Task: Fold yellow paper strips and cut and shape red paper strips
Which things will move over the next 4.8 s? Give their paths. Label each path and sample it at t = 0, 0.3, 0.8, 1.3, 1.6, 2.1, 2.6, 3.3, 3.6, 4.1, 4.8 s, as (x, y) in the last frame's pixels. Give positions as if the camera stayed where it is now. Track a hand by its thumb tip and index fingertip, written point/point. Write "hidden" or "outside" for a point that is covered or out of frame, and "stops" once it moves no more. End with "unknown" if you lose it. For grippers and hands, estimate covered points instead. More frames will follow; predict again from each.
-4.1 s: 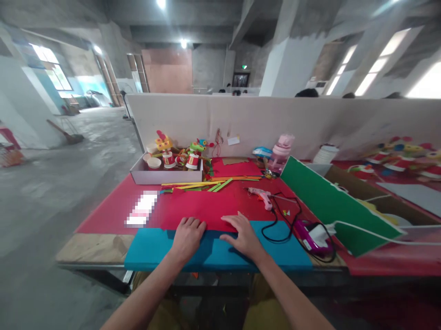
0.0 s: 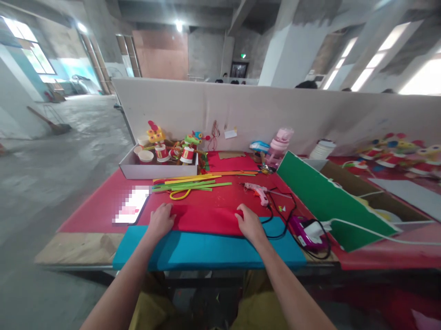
red paper sheet: (206, 220) (207, 208) (213, 209) (214, 208) (215, 208) (212, 210) (212, 207) (212, 210) (212, 211) (211, 207) (213, 215)
left hand: (174, 212)/(173, 209) (178, 203)/(175, 193) (218, 223)/(220, 210) (218, 224)/(220, 210) (218, 225)/(220, 210) (215, 217)/(216, 210) (208, 223)/(211, 198) (209, 230)/(209, 199) (207, 229)/(210, 199) (203, 216)/(208, 189) (189, 219)/(187, 220)
right hand: (238, 212)/(236, 209) (238, 199)/(236, 196) (239, 202)/(238, 189) (239, 201)/(240, 191) (239, 202)/(239, 192) (239, 202)/(238, 194) (214, 221)/(217, 195) (214, 221)/(216, 195) (215, 220)/(216, 195) (218, 215)/(218, 190) (240, 225)/(241, 218)

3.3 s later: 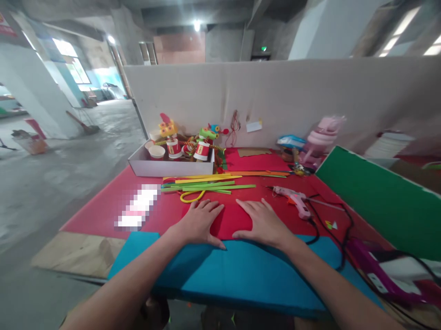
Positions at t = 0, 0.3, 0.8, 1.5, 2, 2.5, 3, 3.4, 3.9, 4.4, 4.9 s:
red paper sheet: (230, 220) (231, 221) (229, 216) (233, 230) (231, 225) (231, 223) stops
left hand: (227, 248)/(226, 206) (224, 246)/(228, 205) (219, 227)/(226, 192) (201, 233)/(197, 234) (202, 213)/(198, 207) (198, 205)/(195, 205) (198, 209)/(193, 209) stops
right hand: (234, 235)/(235, 201) (235, 233)/(236, 201) (239, 227)/(239, 195) (274, 248)/(272, 236) (273, 223)/(275, 222) (273, 220)/(271, 215) (273, 218)/(270, 213) (269, 215)/(270, 217) (270, 217)/(272, 218) (271, 218)/(275, 222) (275, 218)/(282, 225)

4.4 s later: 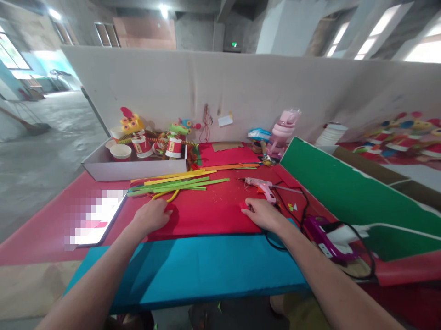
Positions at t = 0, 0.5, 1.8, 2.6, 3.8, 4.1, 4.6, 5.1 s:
red paper sheet: (207, 219) (205, 219) (212, 216) (209, 216) (200, 219) (203, 215) (196, 219) (202, 223)
left hand: (170, 209)/(164, 212) (169, 209)/(164, 212) (183, 215)/(204, 213) (179, 213)/(202, 212) (186, 232)/(174, 205) (201, 233)/(195, 207) (184, 240)/(177, 211) (199, 267)/(200, 226)
right hand: (243, 209)/(247, 212) (246, 208)/(252, 214) (246, 208)/(251, 204) (216, 227)/(212, 209) (211, 231)/(216, 206) (211, 231)/(217, 206) (212, 230)/(217, 205) (198, 269)/(200, 230)

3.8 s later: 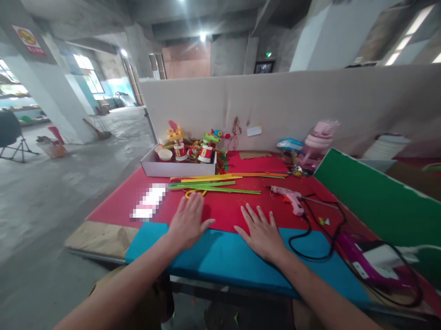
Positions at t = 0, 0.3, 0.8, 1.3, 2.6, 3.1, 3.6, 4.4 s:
red paper sheet: (226, 214) (229, 213) (223, 214) (229, 217) (245, 211) (237, 208) (244, 208) (242, 208)
left hand: (215, 222)/(206, 200) (227, 226)/(222, 205) (212, 229)/(207, 205) (223, 253)/(226, 220) (237, 225)/(233, 203) (193, 180)/(192, 183) (185, 176)/(189, 174) (184, 200)/(187, 192)
right hand: (236, 227)/(241, 208) (236, 227)/(242, 208) (237, 226)/(242, 206) (224, 252)/(226, 224) (232, 212)/(235, 197) (229, 212)/(235, 195) (228, 213)/(226, 199) (215, 201)/(220, 189)

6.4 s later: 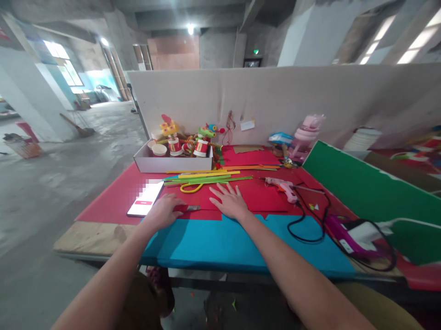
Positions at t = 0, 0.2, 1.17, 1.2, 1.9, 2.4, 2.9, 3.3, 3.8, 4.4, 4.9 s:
red utility knife: (187, 208) (188, 208) (185, 206) (185, 206) (188, 206) (189, 206) (191, 209) (195, 208) (199, 211) (205, 211) (210, 211)
left hand: (182, 211)/(187, 205) (182, 211)/(187, 205) (181, 209)/(187, 202) (182, 209)/(187, 202) (180, 209)/(188, 202) (181, 208)/(189, 203) (182, 210)/(191, 203) (185, 211)/(193, 204) (190, 213)/(197, 205) (197, 215)/(203, 208) (200, 215)/(206, 207)

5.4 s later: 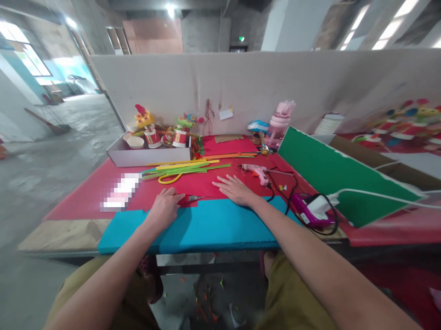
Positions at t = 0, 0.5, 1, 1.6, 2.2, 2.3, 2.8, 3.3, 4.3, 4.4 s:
red utility knife: (188, 200) (195, 198) (198, 200) (201, 199) (207, 199) (207, 200) (212, 200) (215, 199) (225, 199) (225, 199)
left hand: (179, 203)/(186, 195) (184, 203)/(191, 195) (188, 204)/(194, 197) (191, 205)/(197, 199) (196, 205)/(203, 198) (196, 205)/(204, 198) (200, 205)/(207, 199) (204, 205)/(210, 198) (214, 203)/(220, 198) (215, 203)/(221, 199)
right hand: (220, 189)/(213, 183) (220, 189)/(213, 183) (220, 189)/(213, 183) (225, 187)/(218, 181) (226, 187)/(218, 181) (226, 187)/(218, 181) (229, 185)/(221, 180) (237, 185)/(229, 180) stops

